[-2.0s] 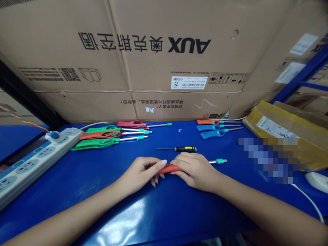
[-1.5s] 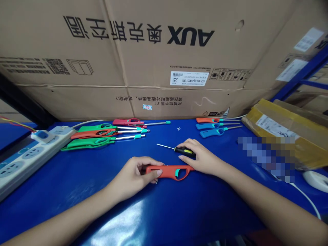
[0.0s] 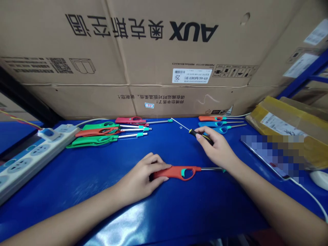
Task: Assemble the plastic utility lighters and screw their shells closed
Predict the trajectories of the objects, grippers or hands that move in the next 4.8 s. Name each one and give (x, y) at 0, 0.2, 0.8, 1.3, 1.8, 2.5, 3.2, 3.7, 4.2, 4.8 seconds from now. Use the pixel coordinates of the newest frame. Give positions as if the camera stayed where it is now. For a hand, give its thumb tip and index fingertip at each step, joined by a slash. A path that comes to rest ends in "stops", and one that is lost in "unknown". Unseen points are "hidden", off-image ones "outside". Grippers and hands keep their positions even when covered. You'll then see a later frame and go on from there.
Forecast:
orange utility lighter: (180, 173) (183, 175) (174, 175) stops
black and yellow screwdriver: (196, 134) (192, 140) (191, 148) (184, 161) (176, 161) (175, 162) (176, 160) (175, 160) (175, 159) (209, 135)
tiny silver screw: (171, 119) (162, 129) (156, 147) (153, 146) (148, 148) (147, 148) (150, 149) (151, 149) (150, 149) (170, 142)
left hand: (167, 177)/(175, 168) (170, 181)/(177, 170) (157, 145)/(158, 140) (146, 147)/(148, 137) (145, 149)/(147, 140) (145, 149)/(147, 140) (146, 149)/(147, 141) (147, 149)/(149, 143) (145, 146)/(150, 142) (158, 159)/(149, 169)
right hand: (197, 135)/(194, 135) (194, 140)/(191, 140) (195, 147)/(191, 147) (185, 163)/(180, 158) (178, 167)/(172, 160) (176, 167)/(170, 160) (177, 165)/(172, 158) (178, 167)/(173, 158) (178, 165)/(173, 157) (214, 126)/(210, 131)

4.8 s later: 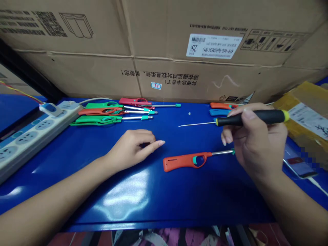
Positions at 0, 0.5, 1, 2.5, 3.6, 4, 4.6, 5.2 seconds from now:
orange utility lighter: (191, 161) (190, 161) (189, 164) (188, 167) (189, 165) (188, 166) (185, 166) (190, 161)
black and yellow screwdriver: (231, 120) (213, 144) (209, 155) (190, 152) (182, 149) (179, 155) (185, 155) (182, 153)
tiny silver screw: (180, 126) (169, 161) (171, 169) (168, 175) (168, 176) (166, 178) hidden hidden
left hand: (163, 144)/(153, 153) (172, 176)/(178, 161) (177, 178)/(180, 162) (177, 177)/(179, 162) (177, 177)/(180, 162) (177, 177)/(178, 163) (177, 176)/(177, 164) (178, 174)/(179, 162)
right hand: (241, 109)/(232, 116) (214, 133)/(212, 139) (200, 150)/(202, 154) (176, 157)/(171, 133) (177, 159)/(168, 135) (179, 164)/(164, 142) (175, 167)/(168, 145) (182, 159)/(167, 138)

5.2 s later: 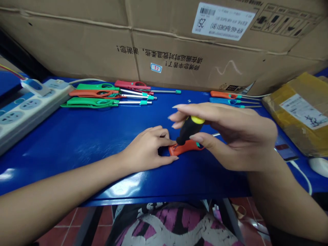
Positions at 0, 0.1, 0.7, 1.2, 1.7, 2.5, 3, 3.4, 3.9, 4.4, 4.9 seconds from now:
orange utility lighter: (190, 145) (188, 147) (189, 145) (190, 143) (187, 145) (186, 145) (187, 144) (187, 144) (191, 138) (187, 144) (175, 147)
black and yellow screwdriver: (188, 130) (192, 129) (186, 126) (186, 130) (186, 128) (189, 131) (192, 129) (191, 127) (191, 128) (190, 129) (231, 91)
left hand: (177, 157)/(178, 146) (177, 156)/(178, 146) (177, 157)/(177, 147) (177, 155)/(174, 150) (177, 154)/(176, 148) (177, 154)/(176, 146) (177, 154)/(177, 146) (177, 154)/(176, 146) (176, 153)/(174, 147) (177, 153)/(176, 145) (151, 151)/(159, 139)
right hand: (187, 136)/(173, 114) (184, 138)/(183, 118) (186, 133)/(169, 109) (180, 142)/(178, 119) (189, 137)/(177, 122) (190, 138)/(171, 119) (195, 133)/(174, 116) (190, 134)/(178, 111) (187, 140)/(185, 117) (193, 131)/(182, 120) (240, 91)/(260, 79)

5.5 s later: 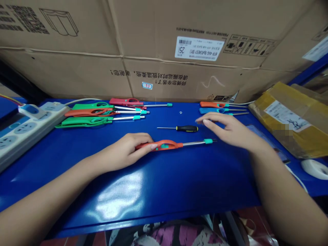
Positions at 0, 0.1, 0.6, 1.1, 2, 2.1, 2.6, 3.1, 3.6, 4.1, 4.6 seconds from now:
orange utility lighter: (165, 145) (163, 142) (168, 145) (168, 145) (168, 141) (167, 140) (200, 114) (212, 115) (209, 115) (215, 115) (215, 115)
green lighter shell half: (84, 124) (84, 124) (84, 124) (84, 124) (84, 124) (84, 124) (84, 124) (77, 125) (88, 131) (111, 148) (187, 180)
green lighter shell half: hidden hidden hidden hidden hidden hidden hidden hidden (89, 128) (114, 144) (182, 171)
lighter inner mechanism with metal nozzle: hidden hidden hidden hidden hidden hidden hidden hidden (111, 128) (134, 141) (217, 170)
left hand: (156, 146)/(154, 152) (155, 141)/(145, 152) (163, 143)/(151, 156) (165, 144)/(154, 157) (165, 139)/(156, 155) (166, 142)/(158, 155) (154, 143)/(161, 126) (97, 126)/(103, 117) (76, 140)/(96, 122) (98, 154)/(118, 143) (161, 183)/(166, 152)
right hand: (202, 124)/(196, 124) (205, 134)/(201, 132) (189, 145)/(185, 144) (187, 148)/(184, 146) (181, 145)/(174, 134) (176, 148)/(167, 134) (208, 117)/(200, 110) (214, 116)/(213, 115) (211, 114)/(211, 106) (186, 138)/(178, 129) (183, 173)/(179, 156)

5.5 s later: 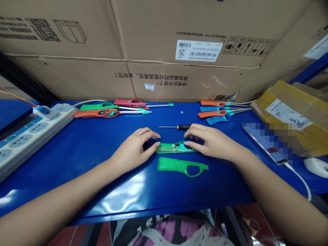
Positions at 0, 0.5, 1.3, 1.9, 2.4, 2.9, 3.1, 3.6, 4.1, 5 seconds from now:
green lighter shell half: (181, 167) (181, 163) (175, 147) (174, 148) (175, 150) (175, 149) (175, 150) (181, 157) (178, 152) (175, 154)
green lighter shell half: (175, 149) (172, 146) (179, 138) (179, 134) stops
lighter inner mechanism with metal nozzle: (180, 146) (178, 146) hidden hidden hidden (180, 143) (181, 145) (185, 152) (181, 148) (183, 150)
left hand: (159, 144)/(161, 141) (161, 150)/(166, 145) (160, 150)/(165, 143) (161, 152)/(164, 145) (163, 153)/(167, 145) (161, 151)/(165, 146) (161, 152)/(165, 147) (162, 156)/(169, 156) (162, 156)/(167, 155) (167, 156)/(169, 152)
right hand: (188, 143)/(186, 139) (189, 173)/(189, 160) (187, 148)/(186, 147) (186, 149)/(187, 146) (184, 152)/(184, 147) (186, 148)/(184, 144) (185, 150)/(178, 141) (192, 158)/(183, 153) (189, 146)/(187, 149) (181, 156)/(180, 150)

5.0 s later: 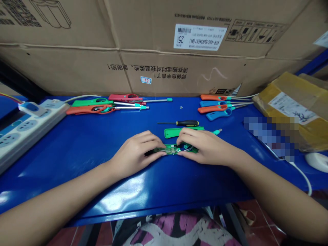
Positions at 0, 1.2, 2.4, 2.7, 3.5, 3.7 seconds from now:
green lighter shell half: (174, 152) (173, 151) (173, 164) stops
lighter inner mechanism with metal nozzle: (182, 147) (180, 144) (182, 143) (181, 142) stops
left hand: (165, 154)/(167, 150) (164, 154)/(168, 147) (163, 174)/(166, 158) (160, 145)/(165, 137) (162, 156)/(163, 149) (163, 177)/(164, 157)
right hand: (180, 154)/(179, 147) (188, 145)/(187, 144) (190, 143)/(192, 143) (188, 137)/(189, 139) (197, 135)/(197, 136) (186, 137)/(187, 133)

